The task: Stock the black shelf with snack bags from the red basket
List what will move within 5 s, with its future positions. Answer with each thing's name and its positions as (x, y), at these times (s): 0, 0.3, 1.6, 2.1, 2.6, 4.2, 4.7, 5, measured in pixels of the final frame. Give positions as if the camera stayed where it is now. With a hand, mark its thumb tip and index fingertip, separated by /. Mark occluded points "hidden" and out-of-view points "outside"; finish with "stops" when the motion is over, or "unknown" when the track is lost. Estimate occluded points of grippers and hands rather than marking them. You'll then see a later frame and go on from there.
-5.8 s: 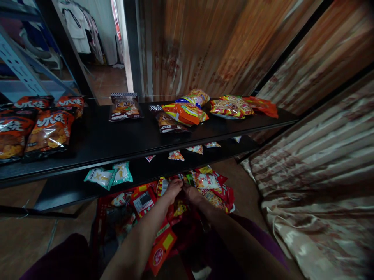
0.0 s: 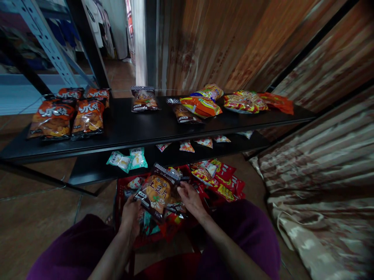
brown potato chip bag with checkered top: (159, 189) (168, 178) (155, 180) (155, 183) (157, 186) (158, 188) (163, 182) (164, 182)
brown potato chip bag with checkered top: (174, 198) (176, 204) (180, 187) hidden hidden hidden hidden hidden
left hand: (143, 201)/(140, 195) (155, 200)/(155, 192) (133, 165)/(137, 167) (135, 166)/(139, 168) (137, 167)/(138, 169) (141, 167)/(144, 166) (148, 178)/(150, 169) (153, 183)/(153, 167)
right hand: (180, 188)/(179, 184) (180, 177)/(180, 175) (174, 192)/(171, 195) (160, 207)/(161, 205) (160, 211)/(160, 211) (162, 211)/(161, 210) (166, 208)/(166, 206) (166, 207)/(166, 205)

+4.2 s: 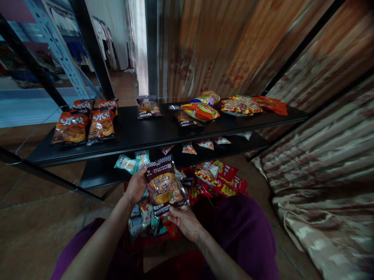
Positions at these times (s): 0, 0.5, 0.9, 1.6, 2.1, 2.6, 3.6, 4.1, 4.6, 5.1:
brown potato chip bag with checkered top: (165, 186) (169, 181) (170, 181) (165, 181) (161, 178) (161, 179) (172, 187) (177, 186) (164, 196) (161, 184)
left hand: (148, 167)/(151, 166) (155, 177)/(157, 170) (160, 181)/(159, 167) (156, 179)/(155, 173) (151, 177)/(151, 170) (148, 173)/(153, 172) (159, 182)/(162, 179) (161, 184)/(161, 178) (162, 188)/(160, 177) (156, 183)/(161, 177)
right hand: (170, 207)/(168, 207) (173, 204)/(172, 204) (172, 203)/(173, 202) (165, 201)/(169, 203) (176, 194)/(176, 195) (182, 198)/(178, 200) (188, 169)/(188, 170) (194, 166)/(192, 168) (155, 179)/(152, 172) (179, 191)/(178, 189)

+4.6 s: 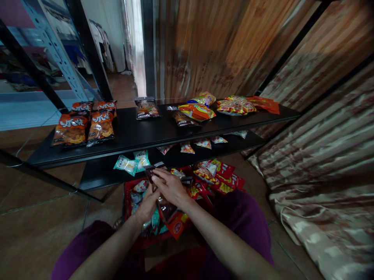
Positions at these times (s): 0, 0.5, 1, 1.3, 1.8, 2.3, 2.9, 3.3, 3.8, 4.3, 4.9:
brown potato chip bag with checkered top: (164, 194) (160, 182) (161, 187) (159, 185) (159, 185) (164, 193) (170, 179) (169, 175) (166, 174) stops
left hand: (162, 186)/(160, 176) (156, 182)/(160, 177) (142, 169)/(147, 169) (141, 169)/(143, 168) (140, 168)/(141, 167) (149, 171)/(151, 172) (156, 193)/(157, 185) (156, 190)/(157, 189) (156, 189)/(157, 186) (156, 190)/(156, 183) (157, 190)/(157, 182)
right hand: (155, 178)/(151, 171) (178, 189)/(177, 187) (177, 196)/(179, 192) (176, 195)/(179, 193) (177, 196)/(176, 193) (176, 170)/(173, 169) (183, 161)/(184, 161) (185, 163)/(187, 162) (184, 158)/(184, 159) (178, 176)/(179, 175) (179, 176)/(180, 176)

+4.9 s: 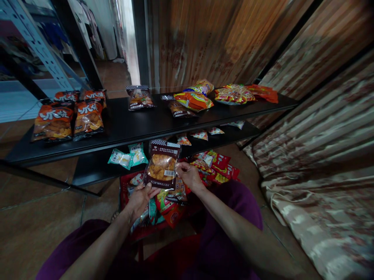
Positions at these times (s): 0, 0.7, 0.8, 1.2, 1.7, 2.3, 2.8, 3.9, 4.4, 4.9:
brown potato chip bag with checkered top: (163, 165) (164, 167) (164, 168) (162, 176) (157, 173) (160, 172) (166, 176) (167, 180) (152, 139) (142, 116)
right hand: (175, 169)/(176, 169) (175, 167)/(176, 167) (175, 167)/(176, 167) (171, 172)/(173, 172) (174, 178)/(171, 170) (161, 193)/(166, 174) (172, 184)/(169, 179) (176, 197)/(171, 187) (165, 155)/(161, 143) (153, 124)/(157, 115)

